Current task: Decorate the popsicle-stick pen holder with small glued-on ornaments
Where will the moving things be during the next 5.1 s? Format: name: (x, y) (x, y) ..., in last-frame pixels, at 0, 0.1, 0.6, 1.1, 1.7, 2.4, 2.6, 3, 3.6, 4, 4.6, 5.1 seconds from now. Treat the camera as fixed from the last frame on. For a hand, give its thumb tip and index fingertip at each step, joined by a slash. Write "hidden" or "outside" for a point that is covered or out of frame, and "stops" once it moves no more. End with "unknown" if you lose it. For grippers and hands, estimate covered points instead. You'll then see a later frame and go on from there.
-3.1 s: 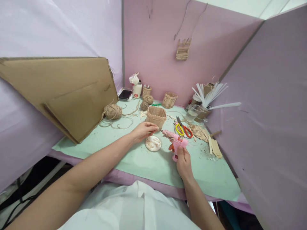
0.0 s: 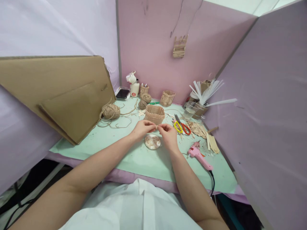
left hand: (157, 127)/(156, 126) (157, 127)/(156, 126) (158, 127)/(156, 126) (159, 127)/(157, 126) (159, 126)/(157, 126) (156, 128)/(156, 128) (156, 125)/(156, 126) (153, 123)/(150, 128) (157, 126)/(156, 128) (157, 127)/(156, 129) stops

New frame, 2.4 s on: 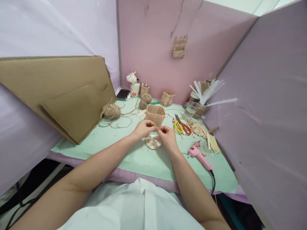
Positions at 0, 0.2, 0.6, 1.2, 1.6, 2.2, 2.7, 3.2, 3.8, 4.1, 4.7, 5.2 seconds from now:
small pale wooden ornament: (157, 128) (157, 128) (158, 127) (157, 126) (158, 128) (158, 127) (159, 128) (159, 127) (154, 122) (146, 123) (148, 125) (153, 130)
left hand: (157, 128)/(156, 128) (156, 125)/(156, 126) (154, 123)/(151, 128) (157, 125)/(156, 127) (158, 127)/(157, 128) (158, 127)/(157, 128) (160, 127)/(159, 129) (162, 128)/(159, 130) (156, 123)/(153, 125) (151, 128)/(145, 128) (153, 133)/(146, 131) (156, 134)/(152, 134)
right hand: (158, 130)/(157, 131) (158, 130)/(157, 131) (159, 127)/(158, 130) (159, 127)/(157, 129) (159, 128)/(158, 130) (159, 127)/(158, 130) (160, 128)/(159, 127) (161, 127)/(161, 126) (179, 139)/(178, 139) (200, 158)/(204, 158) (200, 160)/(204, 164) (197, 155)/(200, 155)

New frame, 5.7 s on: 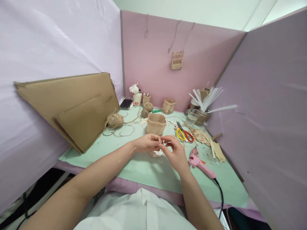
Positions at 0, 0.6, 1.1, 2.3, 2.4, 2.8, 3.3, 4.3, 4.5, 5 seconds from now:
pink hot glue gun: (199, 164) (199, 164) (199, 164) (199, 164) (199, 164) (202, 160) (204, 150) (186, 151) stops
small pale wooden ornament: (160, 141) (164, 137) (164, 138) (159, 132) (158, 132) (158, 132) (158, 134) (159, 139) stops
left hand: (161, 143)/(159, 145) (162, 138)/(162, 136) (164, 140)/(163, 135) (159, 132)/(158, 130) (159, 131)/(158, 129) (158, 132)/(158, 129) (158, 135)/(158, 130) (160, 141)/(161, 135) stops
right hand: (160, 143)/(159, 139) (165, 141)/(164, 139) (165, 141)/(162, 138) (196, 159)/(197, 152) (201, 166)/(202, 158) (201, 162)/(202, 161) (199, 152)/(188, 152) (185, 154)/(180, 159) stops

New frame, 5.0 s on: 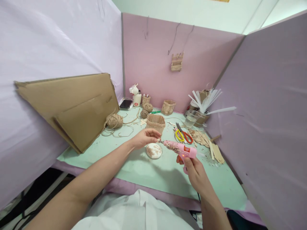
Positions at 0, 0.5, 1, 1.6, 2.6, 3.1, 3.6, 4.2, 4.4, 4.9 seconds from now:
pink hot glue gun: (184, 152) (184, 152) (183, 152) (202, 149) (207, 172) stops
popsicle-stick pen holder: (155, 123) (155, 123) (155, 123) (155, 123) (155, 123) (155, 123) (155, 125) (156, 124) (158, 128) (158, 130)
small pale wooden ornament: (158, 140) (158, 140) (158, 140) (158, 139) (161, 152) (163, 150) (170, 139) (166, 128) (162, 128) (163, 131)
left hand: (159, 142)/(160, 135) (159, 142)/(160, 136) (159, 141)/(160, 136) (159, 141)/(161, 130) (160, 156)/(168, 141) (155, 143)/(159, 136) (151, 134)/(148, 117) (156, 128)/(156, 124) (157, 130)/(158, 128) (157, 132)/(157, 130)
right hand: (184, 155)/(179, 162) (184, 155)/(179, 162) (183, 156)/(179, 162) (198, 155)/(195, 150) (163, 152)/(160, 153) (166, 149)/(165, 151) (172, 139)/(171, 141) (169, 129)/(167, 128) (165, 130)/(162, 129) (166, 133)/(162, 131)

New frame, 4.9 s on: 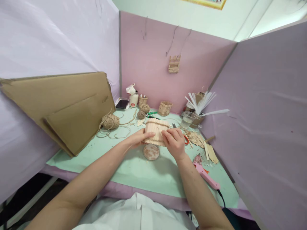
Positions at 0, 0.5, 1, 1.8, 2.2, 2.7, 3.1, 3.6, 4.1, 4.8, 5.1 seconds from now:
left hand: (155, 133)/(155, 131) (155, 133)/(155, 131) (155, 133)/(155, 131) (156, 134)/(156, 129) (158, 139)/(154, 124) (159, 139)/(155, 123) stops
right hand: (164, 134)/(160, 133) (163, 135)/(159, 134) (163, 135)/(159, 135) (165, 133)/(167, 127) (164, 133)/(169, 122) stops

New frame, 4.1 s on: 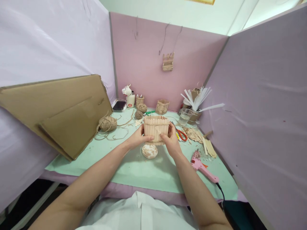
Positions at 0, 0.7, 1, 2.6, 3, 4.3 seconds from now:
popsicle-stick pen holder: (156, 130) (156, 130) (156, 130) (152, 125) stops
left hand: (155, 138)/(153, 122) (155, 138)/(152, 122) (155, 138)/(153, 122) (150, 133)/(151, 121) (147, 131)/(144, 115) (152, 145)/(153, 145)
right hand: (161, 134)/(167, 120) (161, 134)/(167, 120) (160, 133)/(167, 120) (170, 128)/(172, 122) (166, 129)/(168, 125) (157, 143)/(154, 144)

